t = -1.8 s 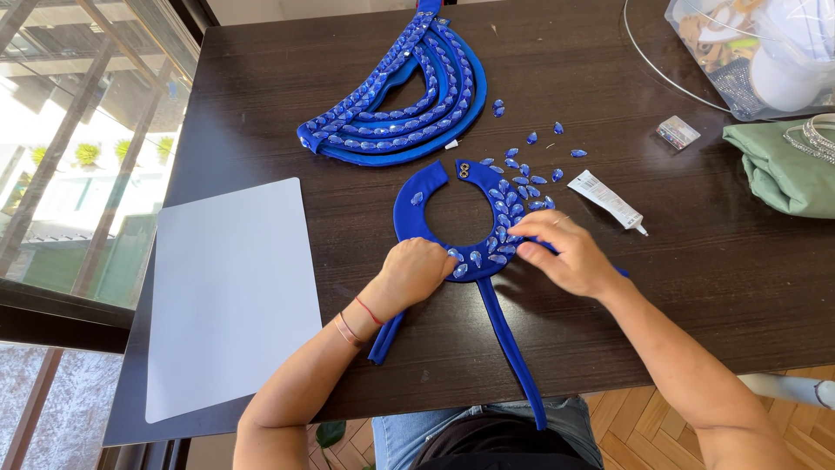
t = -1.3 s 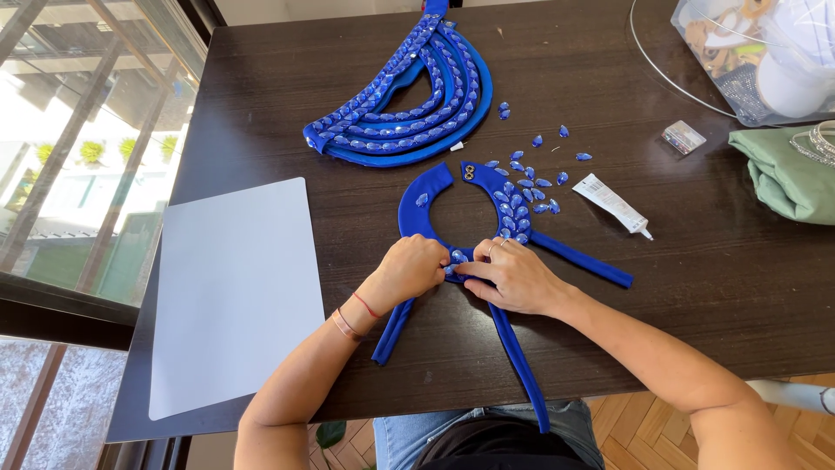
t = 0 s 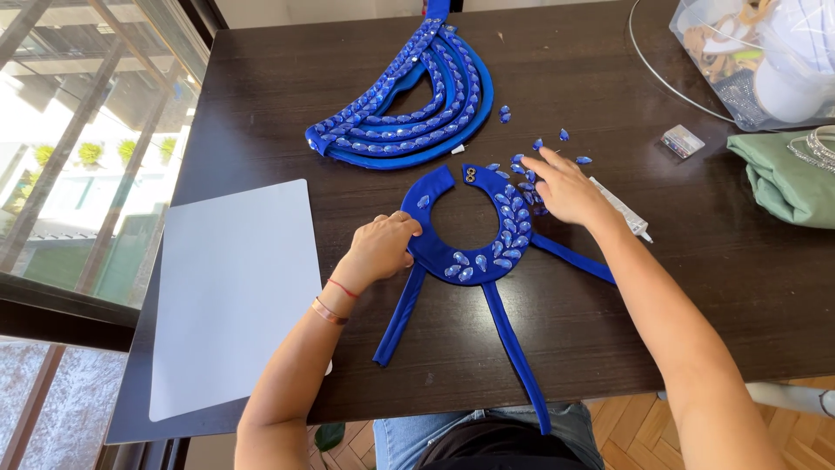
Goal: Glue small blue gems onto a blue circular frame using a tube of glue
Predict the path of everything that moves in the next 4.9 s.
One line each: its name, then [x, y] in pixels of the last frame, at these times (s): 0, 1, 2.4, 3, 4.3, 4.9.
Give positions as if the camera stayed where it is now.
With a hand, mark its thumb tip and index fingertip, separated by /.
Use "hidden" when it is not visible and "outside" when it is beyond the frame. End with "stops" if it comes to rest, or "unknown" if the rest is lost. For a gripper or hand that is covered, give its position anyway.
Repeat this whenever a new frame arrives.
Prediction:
white glue tube: [618, 209] [612, 205] [618, 146] [558, 174] [565, 174] [603, 197]
blue teardrop gem: [423, 201] hidden [441, 188] [482, 205] [483, 203] [433, 231]
left hand: [408, 262]/[415, 235] [413, 194]/[413, 192] [441, 197]/[443, 184] [487, 214]/[479, 197] [483, 214]/[475, 197] [433, 239]/[440, 224]
right hand: [543, 183]/[523, 161] [615, 221]/[617, 191] [675, 115]/[626, 140] [621, 136]/[562, 175] [627, 133]/[566, 177] [596, 185]/[611, 184]

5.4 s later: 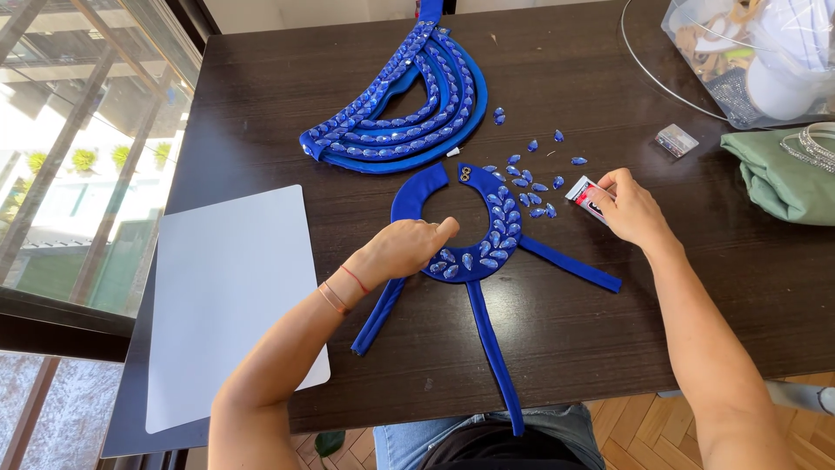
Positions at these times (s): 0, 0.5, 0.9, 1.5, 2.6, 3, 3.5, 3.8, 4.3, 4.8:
white glue tube: [598, 204] [598, 202] [597, 202] [598, 202] [599, 201] [599, 201] [601, 190] [645, 169] [649, 169] [633, 179]
left hand: [423, 252]/[444, 236] [427, 244]/[451, 232] [429, 242]/[455, 231] [423, 258]/[449, 228] [427, 257]/[443, 228] [412, 236]/[429, 213] [501, 183]/[494, 185] [502, 164]/[504, 164] [512, 160]/[516, 164] [512, 161]/[516, 162]
right hand: [592, 191]/[602, 189] [593, 191]/[603, 186] [593, 193]/[605, 187] [591, 194]/[607, 185] [588, 199]/[607, 185] [588, 200]/[608, 184] [586, 210]/[605, 185] [649, 153]/[639, 150] [659, 151]/[644, 156] [634, 158]/[632, 166]

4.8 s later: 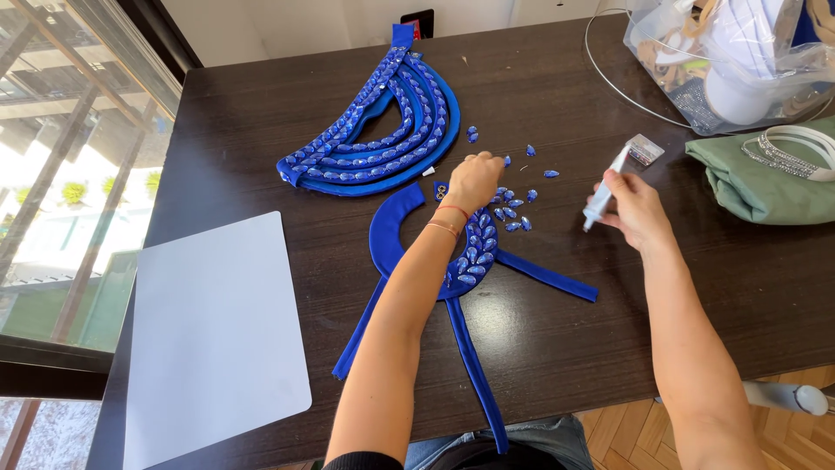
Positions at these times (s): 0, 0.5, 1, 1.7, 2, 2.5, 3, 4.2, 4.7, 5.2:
white glue tube: [607, 189] [602, 193] [602, 193] [602, 193] [602, 193] [602, 193] [602, 193] [602, 193] [593, 184] [591, 152]
blue circular frame with three straps: [454, 279] [454, 279] [454, 279] [454, 279] [454, 279] [454, 279] [464, 271] [483, 255] stops
bunch of small blue gems: [510, 206] [510, 206] [510, 206] [507, 201] [504, 198] [517, 198] [530, 198] [412, 220] [401, 209] [401, 209]
left hand: [492, 177]/[496, 178] [463, 197]/[455, 182] [460, 191]/[460, 187] [485, 207]/[480, 192] [490, 192]/[499, 192] [362, 258]/[365, 247] [390, 275]/[386, 253] [396, 227]/[398, 219] [382, 201]/[385, 191] [414, 220]/[418, 202]
right hand: [608, 168]/[607, 176] [511, 163]/[527, 137] [463, 140]/[466, 123] [492, 241]/[517, 164] [487, 208]/[501, 191] [497, 189]/[511, 193] [513, 166]/[525, 180] [405, 196]/[404, 192] [565, 175]/[571, 152] [593, 174]/[587, 169]

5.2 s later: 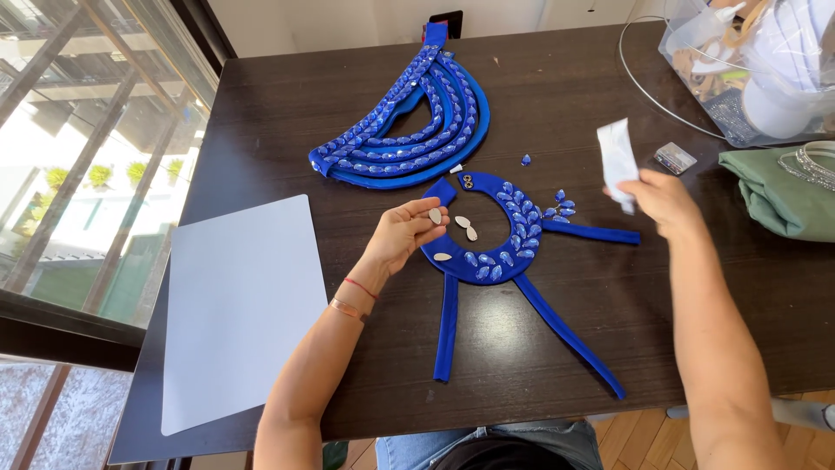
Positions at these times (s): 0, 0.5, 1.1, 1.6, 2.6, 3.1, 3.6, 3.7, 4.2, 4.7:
white glue tube: [617, 163] [509, 165] [517, 187] [513, 188] [517, 188] [519, 189] [520, 187] [531, 180] [625, 187] [632, 198]
blue teardrop gem: [436, 215] [453, 221] [461, 229] [471, 231] [473, 229] [468, 225] [467, 223] [466, 222] [459, 218] [463, 214]
left hand: [435, 220]/[439, 203] [449, 226]/[456, 208] [462, 232]/[469, 213] [467, 235]/[472, 215] [469, 233]/[471, 217] [466, 228]/[468, 213] [465, 227]/[467, 212] [464, 226]/[466, 210] [456, 223]/[458, 209] [465, 220]/[459, 208]
right hand: [618, 185]/[612, 180] [507, 162]/[513, 156] [538, 149]/[511, 166] [562, 151]/[516, 178] [571, 151]/[520, 181] [570, 153]/[519, 183] [574, 150]/[522, 181] [587, 144]/[534, 171] [617, 177]/[628, 167] [463, 229]/[478, 188]

